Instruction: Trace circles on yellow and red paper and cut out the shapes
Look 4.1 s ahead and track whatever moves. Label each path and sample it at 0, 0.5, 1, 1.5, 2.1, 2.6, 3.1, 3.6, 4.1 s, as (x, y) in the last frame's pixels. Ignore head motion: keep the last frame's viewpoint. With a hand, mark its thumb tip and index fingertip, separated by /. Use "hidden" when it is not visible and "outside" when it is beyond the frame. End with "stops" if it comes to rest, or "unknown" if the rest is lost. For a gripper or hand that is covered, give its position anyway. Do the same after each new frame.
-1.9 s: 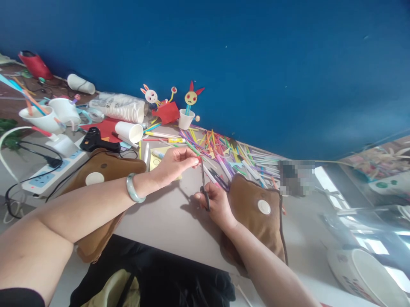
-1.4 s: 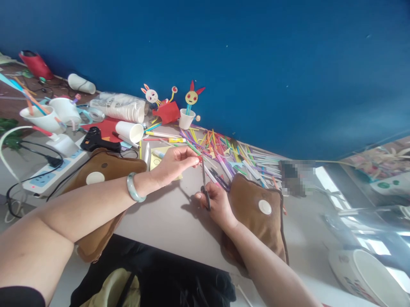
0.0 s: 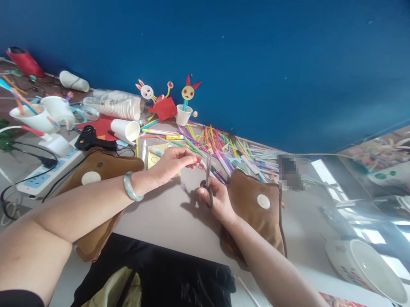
black-handled scissors: (208, 180) (219, 180) (222, 181) (222, 178) (220, 177) (204, 184) stops
small red paper circle: (199, 159) (200, 178) (201, 181) (200, 180) (198, 176) (202, 164) stops
left hand: (199, 159)/(196, 163) (201, 178)/(197, 180) (200, 181)/(197, 184) (200, 176)/(198, 179) (202, 176)/(197, 179) (202, 164)/(200, 168) stops
right hand: (196, 187)/(206, 191) (201, 182)/(211, 180) (202, 182)/(211, 180) (205, 181)/(213, 180) (203, 179)/(210, 180) (196, 191)/(200, 194) (196, 191)/(203, 195) stops

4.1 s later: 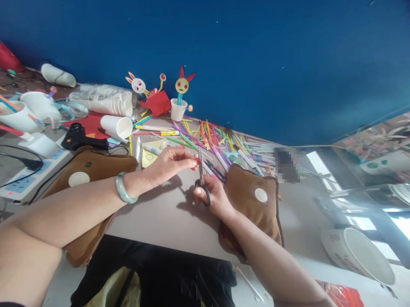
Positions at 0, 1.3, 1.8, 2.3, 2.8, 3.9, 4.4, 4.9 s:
left hand: (197, 163)/(198, 166) (195, 159)/(194, 163) (198, 163)/(195, 165) (196, 161)/(194, 164) (195, 159)/(193, 162) stops

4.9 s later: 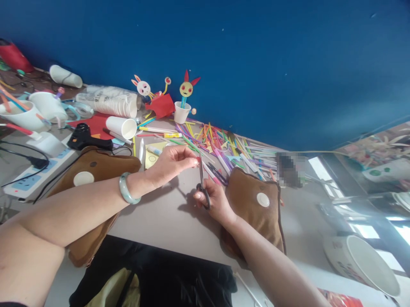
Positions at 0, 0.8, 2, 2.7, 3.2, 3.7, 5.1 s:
black-handled scissors: (202, 182) (201, 182) (223, 178) (217, 178) (214, 175) (214, 176) (220, 177)
small red paper circle: (199, 159) (197, 158) (198, 177) hidden hidden hidden (201, 182)
left hand: (199, 161)/(195, 162) (196, 157)/(194, 160) (200, 176)/(195, 179) (174, 171)/(174, 167) (155, 175)/(166, 168) unknown
right hand: (193, 193)/(203, 195) (192, 193)/(203, 195) (202, 181)/(210, 180) (198, 181)/(207, 180) (195, 183)/(205, 180) (195, 183)/(204, 181) (202, 180)/(209, 181)

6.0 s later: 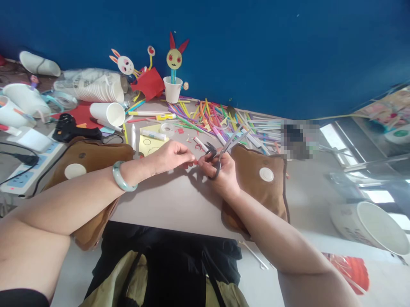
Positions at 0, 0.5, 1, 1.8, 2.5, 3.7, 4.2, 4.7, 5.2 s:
black-handled scissors: (219, 155) (217, 156) (197, 163) (197, 163) (197, 163) (198, 162) (203, 155) (201, 156) (200, 157)
small red paper circle: (195, 161) (196, 159) (190, 143) (190, 143) (189, 142) (188, 141) (168, 151) (153, 158) (141, 164)
left hand: (195, 158)/(191, 165) (195, 157)/(192, 161) (188, 143)/(188, 146) (188, 143)/(187, 147) (189, 142)/(187, 147) (187, 140)/(186, 143) (180, 125)/(179, 130) (140, 163)/(136, 165) (139, 156)/(138, 158)
right hand: (198, 162)/(208, 159) (197, 161)/(206, 160) (186, 173)/(200, 174) (186, 173)/(201, 176) (186, 174)/(201, 176) (187, 173)/(203, 175) (190, 161)/(204, 169) (188, 164)/(202, 170) (187, 164)/(203, 170)

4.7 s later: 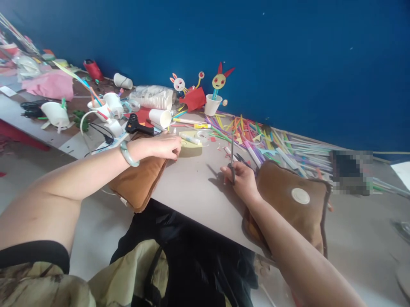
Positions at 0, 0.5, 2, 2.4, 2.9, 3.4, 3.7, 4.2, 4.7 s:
small red paper circle: (188, 156) (176, 160) (176, 160) (176, 160) (176, 160) (176, 160) hidden hidden hidden
left hand: (176, 158)/(173, 159) (177, 152)/(176, 154) (171, 150)/(172, 151) (168, 150)/(169, 153) (170, 151)/(169, 153) (166, 149)/(167, 151) (168, 151)/(168, 153) (177, 145)/(176, 145) (177, 141)/(177, 143)

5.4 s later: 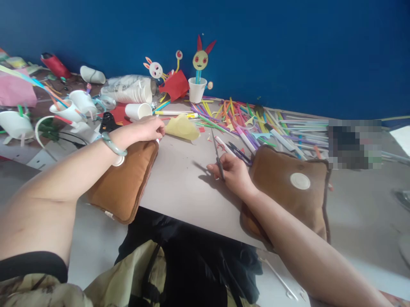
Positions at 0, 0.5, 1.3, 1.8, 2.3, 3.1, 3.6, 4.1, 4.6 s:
black-handled scissors: (218, 158) (217, 158) (217, 159) (223, 162) (223, 160) (224, 159) (224, 159) (245, 151) (243, 150)
small red paper circle: hidden hidden (175, 149) (204, 170) hidden hidden hidden (219, 156) (212, 153)
left hand: (159, 136)/(160, 137) (156, 136)/(155, 137) (174, 149)/(172, 149) (198, 169)/(200, 172) (169, 156)/(170, 154) (153, 148)/(153, 152) (158, 153)/(157, 155) (218, 155)/(214, 152) (215, 153)/(209, 146)
right hand: (204, 166)/(221, 168) (205, 166)/(222, 168) (204, 167)/(221, 168) (202, 177)/(217, 168) (206, 171)/(219, 164) (208, 168)/(219, 164) (208, 169)/(221, 164) (222, 157)/(231, 155) (220, 156)/(229, 155)

